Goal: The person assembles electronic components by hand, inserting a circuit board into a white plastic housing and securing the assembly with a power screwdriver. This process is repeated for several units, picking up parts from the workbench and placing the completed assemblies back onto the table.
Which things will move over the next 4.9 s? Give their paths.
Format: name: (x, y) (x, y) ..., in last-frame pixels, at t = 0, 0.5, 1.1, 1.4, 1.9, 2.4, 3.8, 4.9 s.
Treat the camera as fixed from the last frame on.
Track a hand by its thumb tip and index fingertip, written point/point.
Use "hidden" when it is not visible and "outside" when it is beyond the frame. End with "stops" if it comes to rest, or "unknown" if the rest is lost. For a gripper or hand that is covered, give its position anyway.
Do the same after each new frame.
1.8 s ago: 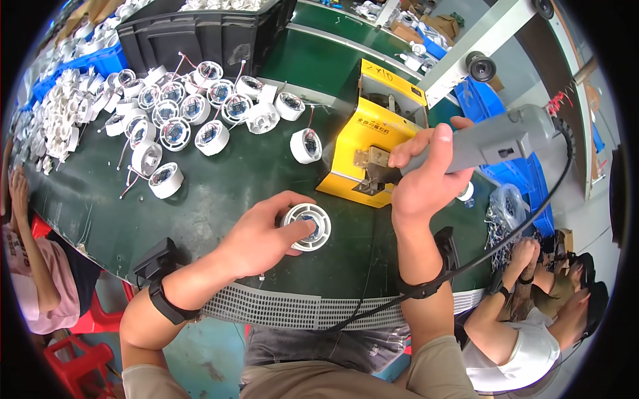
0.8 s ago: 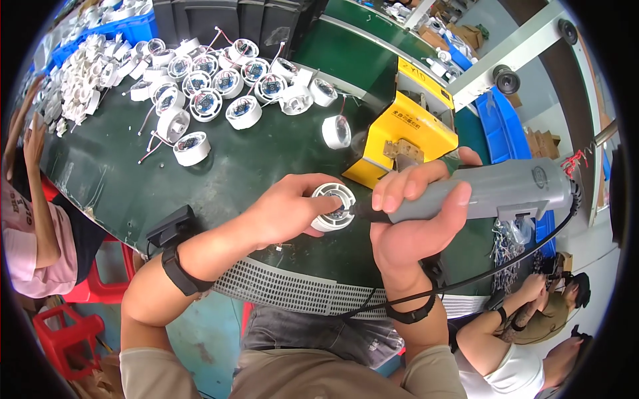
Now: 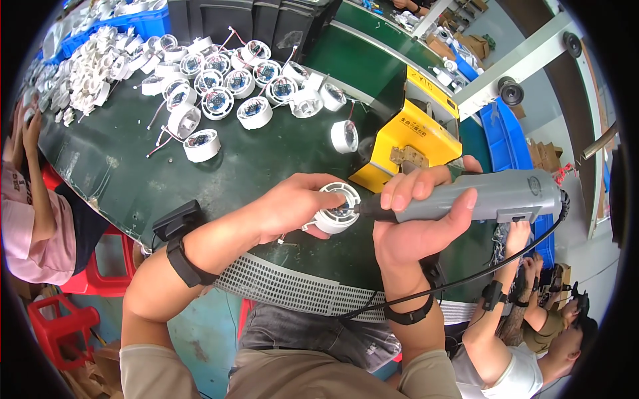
grey power screwdriver: (477, 196) (480, 196) (477, 177) (480, 176) (492, 187) (435, 145) stops
round white plastic housing: (336, 207) (339, 208) (341, 211) (339, 212) (317, 186) (194, 163) (179, 129) (179, 129)
round white plastic housing: hidden hidden hidden hidden (481, 205) (481, 205) (334, 215) (322, 214)
small blue circuit board with wires: hidden hidden hidden hidden hidden hidden (384, 244) (396, 239)
left hand: (346, 194)/(353, 195) (347, 199)/(350, 196) (349, 202)/(350, 196) (348, 204)/(347, 197) (306, 158)/(331, 186) (188, 149)/(191, 142) (383, 245)/(373, 190) (361, 198)/(371, 199)

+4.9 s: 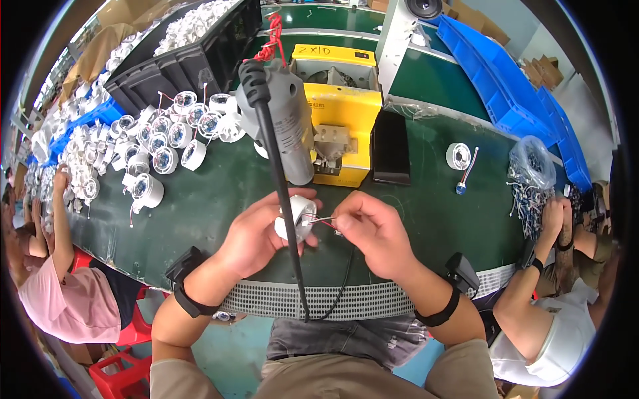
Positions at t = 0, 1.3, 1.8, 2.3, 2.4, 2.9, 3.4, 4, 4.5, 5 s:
grey power screwdriver: (283, 122) (283, 122) (283, 122) (283, 122) (283, 122) (283, 122) (319, 101) (398, 69) (393, 60) (388, 134)
round white plastic housing: (296, 218) (330, 220) (307, 210) (323, 222) (320, 217) (331, 220) (333, 220) (334, 216) (335, 215) (329, 208)
small blue circuit board with wires: (341, 227) hidden (342, 225) (333, 226) (326, 224) (321, 230) (315, 225) (316, 220) (314, 219) (309, 213)
left hand: (284, 198)/(312, 192) (306, 200)/(330, 196) (290, 204)/(301, 182) (306, 220)/(324, 188) (303, 215)/(322, 185) (326, 237)/(328, 185) (318, 220)/(330, 204) (313, 211)/(319, 198) (310, 212)/(320, 200) (305, 205)/(316, 194)
right hand: (341, 220)/(339, 224) (327, 229)/(331, 224) (331, 241)/(333, 220) (331, 232)/(329, 219) (328, 230)/(326, 214) (326, 231)/(329, 208) (296, 160)/(331, 101) (370, 75)/(376, 54) (358, 72)/(364, 58) (362, 144)/(360, 105)

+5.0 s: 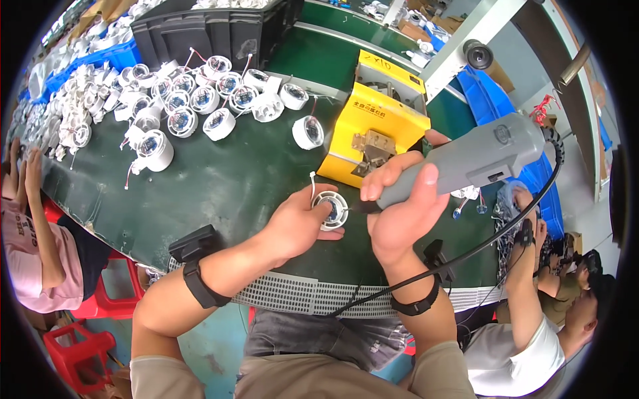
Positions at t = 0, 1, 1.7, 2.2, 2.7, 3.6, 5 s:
grey power screwdriver: (464, 162) (416, 166) (320, 96) (320, 96) (320, 96) (320, 96) (485, 129)
round white plastic housing: (329, 210) (311, 208) hidden hidden hidden hidden hidden
small blue circuit board with wires: (329, 211) (311, 209) hidden hidden hidden hidden hidden
round white plastic housing: (462, 186) (462, 186) (408, 208) (348, 220) (343, 220) (351, 215) (338, 223)
small blue circuit board with wires: (456, 213) (456, 213) (418, 217) (375, 220) (367, 234) (369, 228) (338, 223)
left hand: (330, 203)/(337, 194) (315, 204)/(320, 194) (330, 234)/(325, 234) (345, 223)/(362, 196) (342, 196)/(359, 200) (347, 215)/(359, 180) (342, 220)/(345, 206)
right hand: (435, 163)/(427, 128) (388, 201)/(380, 151) (405, 230)/(419, 189) (376, 216)/(371, 193) (362, 238)/(363, 242) (374, 229)/(368, 216) (431, 122)/(459, 93)

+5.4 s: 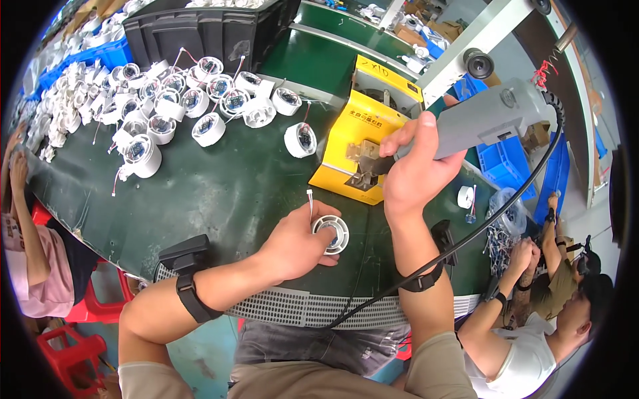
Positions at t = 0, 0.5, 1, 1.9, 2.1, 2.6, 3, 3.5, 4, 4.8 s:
grey power screwdriver: (474, 121) (465, 177) (447, 181) (340, 119) stops
round white plastic housing: (465, 197) hidden hidden (454, 177) (418, 160) (420, 181) (431, 169) (335, 230) (313, 248) (311, 237)
small blue circuit board with wires: (470, 218) (470, 218) hidden hidden hidden hidden hidden hidden hidden (373, 251)
round white plastic housing: hidden hidden hidden hidden (434, 182) (435, 221) stops
left hand: (334, 231)/(336, 220) (330, 222)/(330, 214) (329, 219)/(332, 215) (373, 394)/(377, 385) outside outside (292, 305)/(250, 295) (340, 209)/(355, 204) (311, 267)/(350, 245) (322, 202)/(338, 223)
right hand: (426, 113)/(442, 96) (411, 177)/(421, 140) (381, 193)/(390, 159) (450, 182)/(474, 177) (421, 181)/(434, 171) (425, 196)/(451, 179) (428, 187)/(457, 164) (346, 255)/(360, 211) (361, 224)/(346, 222) (355, 240)/(351, 240)

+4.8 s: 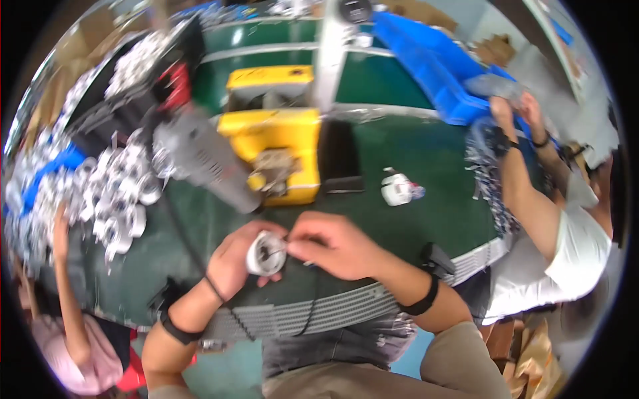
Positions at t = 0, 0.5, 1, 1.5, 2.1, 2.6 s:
round white plastic housing: (267, 253) (274, 250) (275, 240) (272, 246) (268, 243) hidden
small blue circuit board with wires: (305, 255) (299, 252) (304, 246) (277, 245) (268, 246) hidden
left hand: (250, 223)/(281, 234) (261, 223)/(289, 226) (256, 230)/(278, 214) (260, 239)/(281, 211) (249, 238)/(264, 217) (262, 229)/(270, 213)
right hand: (293, 248)/(293, 247) (288, 252)/(294, 247) (302, 245)/(300, 233) (284, 246)/(285, 233) (276, 246)/(279, 233) (246, 208)/(248, 194)

